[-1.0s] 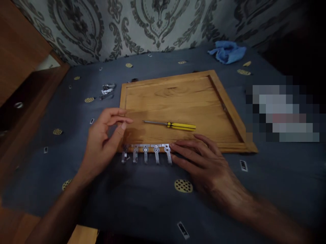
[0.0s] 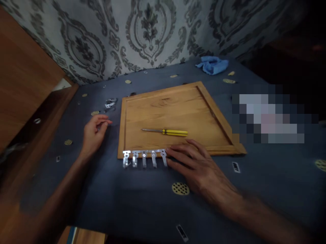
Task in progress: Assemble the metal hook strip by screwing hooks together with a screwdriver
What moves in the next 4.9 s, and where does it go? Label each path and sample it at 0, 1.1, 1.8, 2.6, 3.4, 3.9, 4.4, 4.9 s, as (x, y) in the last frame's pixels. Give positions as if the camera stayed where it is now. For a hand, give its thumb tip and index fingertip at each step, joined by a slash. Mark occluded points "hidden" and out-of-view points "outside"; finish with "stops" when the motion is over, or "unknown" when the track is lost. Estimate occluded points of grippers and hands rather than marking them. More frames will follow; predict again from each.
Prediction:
small metal screw: hidden hidden hidden hidden hidden (142, 131) (164, 149) (164, 149)

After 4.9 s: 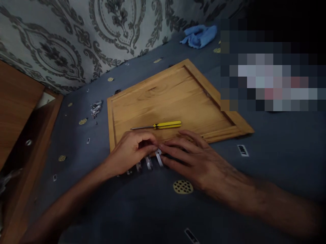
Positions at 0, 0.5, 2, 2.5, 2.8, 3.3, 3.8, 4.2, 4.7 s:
yellow and black screwdriver: (158, 125) (158, 125) (158, 125) (158, 125) (158, 125) (158, 125) (158, 125) (158, 125) (165, 118)
left hand: (156, 146)/(157, 149) (155, 146)/(155, 147) (154, 146)/(163, 135) (157, 147)/(161, 141) (154, 158)/(151, 137) (162, 165)/(154, 139) (162, 164)/(153, 136) (162, 165)/(152, 137) (163, 166)/(153, 146)
right hand: (170, 161)/(161, 161) (172, 160)/(161, 161) (169, 160)/(161, 161) (171, 160)/(159, 162) (172, 160)/(159, 161) (171, 162)/(159, 162) (173, 162)/(160, 162) (179, 137)/(160, 130) (173, 117)/(173, 116)

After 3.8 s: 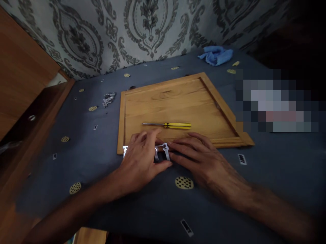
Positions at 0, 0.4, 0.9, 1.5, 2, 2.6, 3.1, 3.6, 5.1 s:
yellow and black screwdriver: (169, 125) (169, 125) (179, 117) (189, 135) (185, 135) (170, 131) (162, 126) (170, 129) (166, 129)
left hand: (168, 160)/(164, 132) (167, 161)/(163, 133) (168, 161)/(163, 142) stops
right hand: (179, 159)/(166, 157) (190, 136)/(173, 127) (189, 117)/(188, 117) (198, 122)/(195, 123) (192, 127)/(189, 127) (162, 122)/(175, 117) (151, 127)/(171, 119) (158, 130)/(172, 125) (161, 134)/(167, 121)

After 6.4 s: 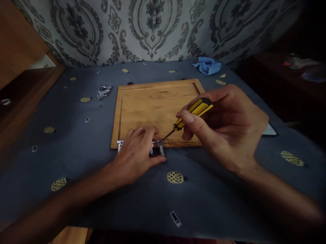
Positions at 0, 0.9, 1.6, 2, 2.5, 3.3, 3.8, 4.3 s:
yellow and black screwdriver: (185, 120) hidden (181, 122) (193, 126) (192, 119) (196, 125) (194, 134) (202, 128)

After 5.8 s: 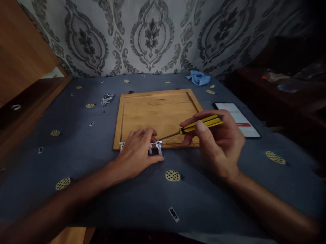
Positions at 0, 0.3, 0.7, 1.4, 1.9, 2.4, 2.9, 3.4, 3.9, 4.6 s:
yellow and black screwdriver: (191, 128) (191, 127) (185, 130) (168, 119) (170, 121) (189, 118) (179, 124) (173, 125) (172, 125) (179, 130)
right hand: (195, 123)/(196, 119) (194, 121)/(195, 118) (185, 128)/(188, 121) (164, 119)/(166, 114) (164, 120)/(167, 118) (185, 112)/(199, 113) (172, 120)/(183, 123) (171, 125)/(168, 115) (170, 124)/(174, 116) (168, 135)/(185, 126)

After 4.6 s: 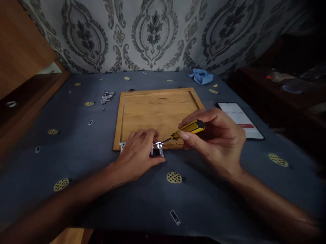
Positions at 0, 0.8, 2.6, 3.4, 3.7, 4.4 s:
yellow and black screwdriver: (183, 132) (194, 127) hidden (190, 133) (187, 136) (178, 131)
right hand: (172, 137)/(190, 129) (197, 117)/(210, 126) unknown

